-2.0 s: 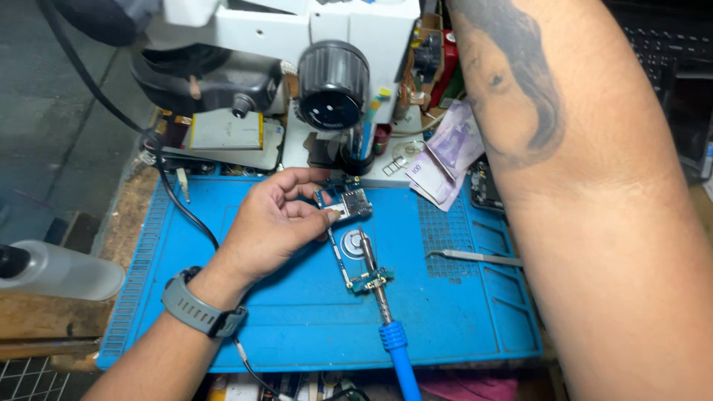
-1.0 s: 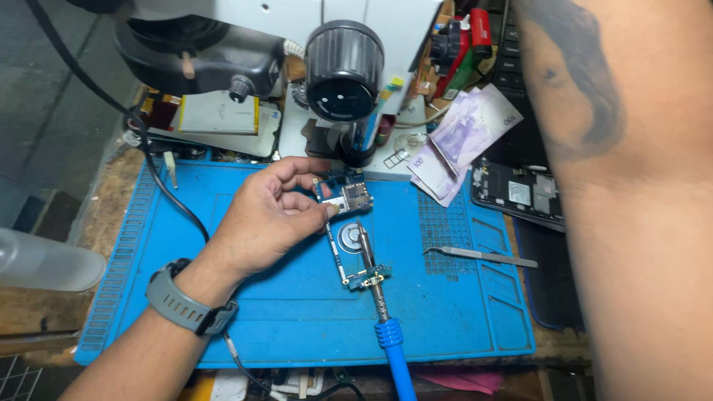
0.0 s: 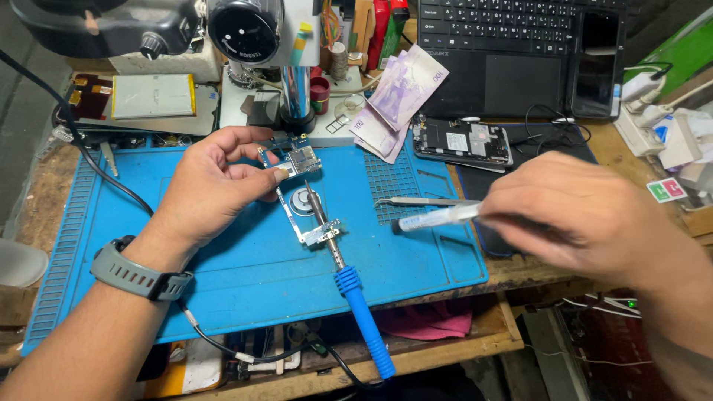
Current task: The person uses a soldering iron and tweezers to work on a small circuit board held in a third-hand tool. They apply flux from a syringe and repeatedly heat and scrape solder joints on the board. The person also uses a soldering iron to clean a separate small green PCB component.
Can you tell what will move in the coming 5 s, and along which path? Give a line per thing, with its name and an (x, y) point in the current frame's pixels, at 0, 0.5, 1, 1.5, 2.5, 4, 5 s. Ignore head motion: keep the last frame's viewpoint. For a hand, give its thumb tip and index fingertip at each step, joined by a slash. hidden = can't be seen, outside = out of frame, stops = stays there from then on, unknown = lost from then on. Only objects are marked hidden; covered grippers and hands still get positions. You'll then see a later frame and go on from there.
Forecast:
white flux syringe: (451, 214) (420, 197) (507, 223) (493, 240) hidden (541, 190) (355, 183)
small black syringe cap: (396, 226) (398, 229) (448, 254) (454, 257) (428, 214) (404, 210) (404, 210)
right hand: (491, 229)/(491, 206) (422, 221)/(411, 197) (508, 240)/(520, 209) (503, 260)/(509, 222) (427, 229)/(430, 210) (485, 200)/(487, 161) (396, 124)/(355, 214)

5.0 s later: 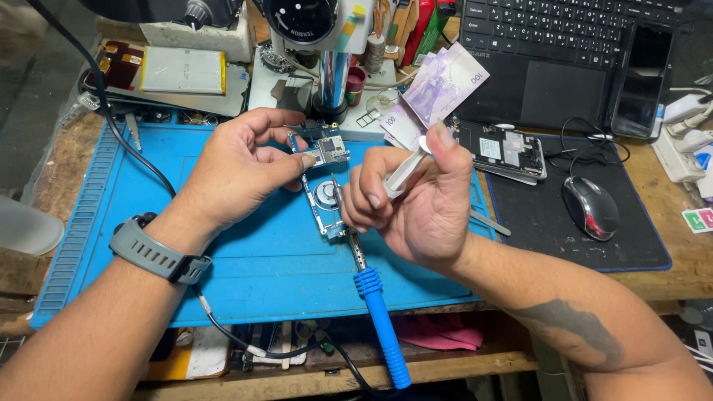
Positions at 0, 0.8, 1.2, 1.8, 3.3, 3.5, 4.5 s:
white flux syringe: (399, 178) (395, 172) (389, 177) (391, 183) outside (558, 220) (550, 221)
small black syringe cap: (437, 212) (437, 212) (437, 212) (437, 212) (437, 212) (437, 212) (404, 195)
curved metal tweezers: (486, 221) (486, 221) (486, 221) (486, 221) (486, 221) (486, 221) (443, 200)
right hand: (448, 122)/(395, 210) (438, 119)/(387, 198) (433, 125)/(379, 204) (432, 132)/(380, 211) (707, 191)/(682, 149) (559, 236)/(554, 195) (438, 211)/(448, 200)

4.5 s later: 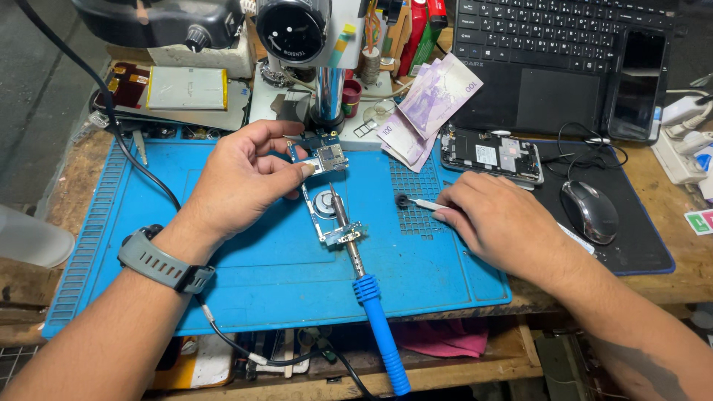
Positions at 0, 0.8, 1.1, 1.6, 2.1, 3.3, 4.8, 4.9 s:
small black syringe cap: (402, 202) (339, 175) stops
curved metal tweezers: (437, 207) (402, 224) (398, 227) (387, 227) (384, 228) (386, 221) stops
right hand: (437, 217)/(447, 206) (409, 232)/(415, 219) (408, 236)/(410, 221) (408, 239)/(402, 222) (406, 240)/(399, 222) (404, 233)/(409, 215) stops

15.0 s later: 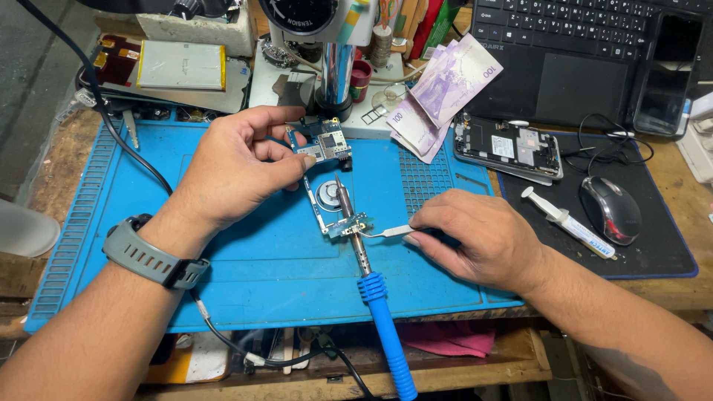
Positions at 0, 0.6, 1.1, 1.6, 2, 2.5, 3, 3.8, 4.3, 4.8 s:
curved metal tweezers: (402, 229) (402, 229) (401, 229) (401, 230) (402, 231) (394, 233) (397, 233) (400, 236) (396, 390) (395, 388)
right hand: (410, 240)/(417, 221) (410, 239)/(417, 220) (409, 239)/(418, 222) (410, 241)/(421, 228) (411, 243)/(423, 232) (417, 245)/(406, 226) (428, 244)/(408, 224) (426, 247)/(416, 228) outside/(374, 350) outside/(377, 354)

